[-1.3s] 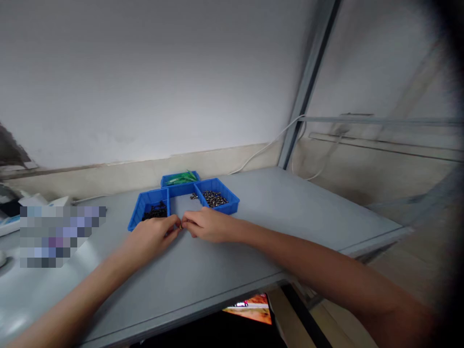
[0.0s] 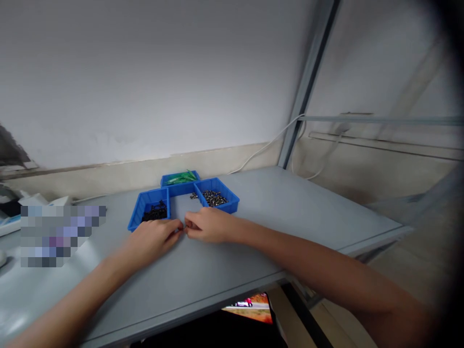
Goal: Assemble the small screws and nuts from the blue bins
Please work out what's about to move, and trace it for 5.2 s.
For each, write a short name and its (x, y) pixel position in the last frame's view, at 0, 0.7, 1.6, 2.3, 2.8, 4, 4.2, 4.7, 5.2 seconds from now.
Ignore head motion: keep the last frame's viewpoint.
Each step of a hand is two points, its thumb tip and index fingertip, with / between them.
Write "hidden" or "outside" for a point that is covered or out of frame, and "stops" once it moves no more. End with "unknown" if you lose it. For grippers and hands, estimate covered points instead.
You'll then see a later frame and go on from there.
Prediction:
left hand: (180, 232)/(178, 237) (175, 226)/(178, 226) (178, 226)/(180, 231) (175, 225)/(180, 226) (179, 224)/(180, 227) (177, 225)/(177, 226) (179, 222)/(179, 223) (178, 226)/(178, 230) (182, 226)/(181, 232)
right hand: (188, 231)/(190, 230) (184, 226)/(185, 221) (185, 222)/(185, 218) (187, 221)/(184, 218) (188, 222)/(187, 220) (186, 228)/(188, 225) stops

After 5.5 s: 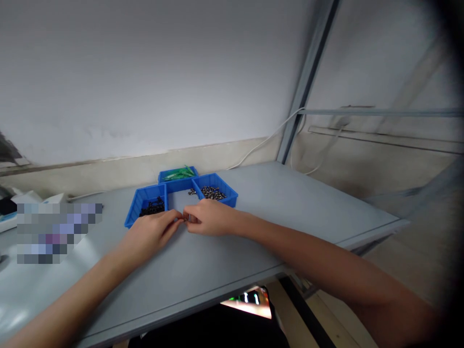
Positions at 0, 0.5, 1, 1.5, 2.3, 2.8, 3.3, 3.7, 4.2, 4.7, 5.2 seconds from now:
small silver nut: (186, 217) (186, 219) (185, 215) (183, 213) (204, 191) hidden hidden hidden hidden hidden hidden
left hand: (179, 223)/(181, 224) (178, 222)/(179, 224) (181, 223)/(179, 231) (179, 222)/(178, 228) (182, 233)/(180, 236) (181, 234)/(177, 238) (183, 235)/(180, 238) (182, 236)/(180, 237) (180, 233)/(173, 241) (178, 231)/(175, 238) (175, 233)/(173, 240)
right hand: (188, 225)/(190, 224) (189, 223)/(192, 224) (187, 222)/(185, 215) (181, 219)/(188, 216) (205, 193)/(206, 192) (190, 188)/(188, 188) (186, 193)/(186, 199) (184, 198)/(183, 201) (187, 224)/(188, 222) (182, 227)/(188, 230) (186, 223)/(185, 226)

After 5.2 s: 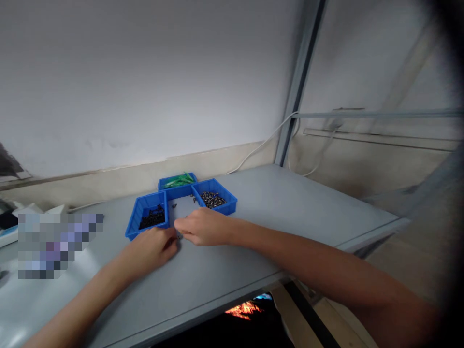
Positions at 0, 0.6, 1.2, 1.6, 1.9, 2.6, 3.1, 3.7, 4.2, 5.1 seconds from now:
left hand: (176, 240)/(174, 248) (171, 240)/(170, 248) (172, 238)/(171, 245) (171, 235)/(172, 238) (174, 233)/(176, 235) (176, 236)/(179, 238) (173, 231)/(175, 233) (175, 233)/(176, 237) (173, 235)/(173, 239) (177, 234)/(176, 233)
right hand: (186, 231)/(185, 233) (177, 242)/(182, 240) (180, 243)/(190, 246) (181, 240)/(183, 230) (180, 234)/(185, 234) (185, 232)/(188, 236) (182, 232)/(185, 234) (186, 231)/(184, 233) (185, 229)/(189, 237) (181, 231)/(188, 239)

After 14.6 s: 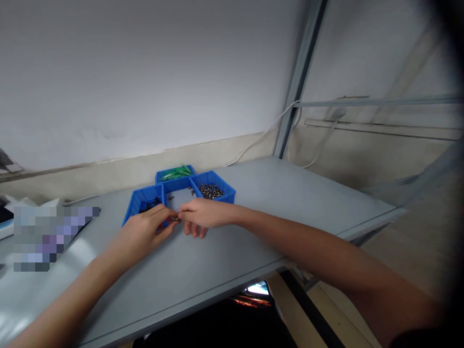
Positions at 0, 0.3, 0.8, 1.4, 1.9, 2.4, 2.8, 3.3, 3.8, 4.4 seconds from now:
left hand: (174, 222)/(176, 221) (172, 226)/(172, 228) (173, 227)/(172, 229) (174, 228)/(173, 229) (175, 227)/(171, 229) (174, 227)/(176, 225) (177, 227)/(173, 230) (177, 227)/(175, 227) (176, 227)/(174, 231) (173, 229)/(171, 232)

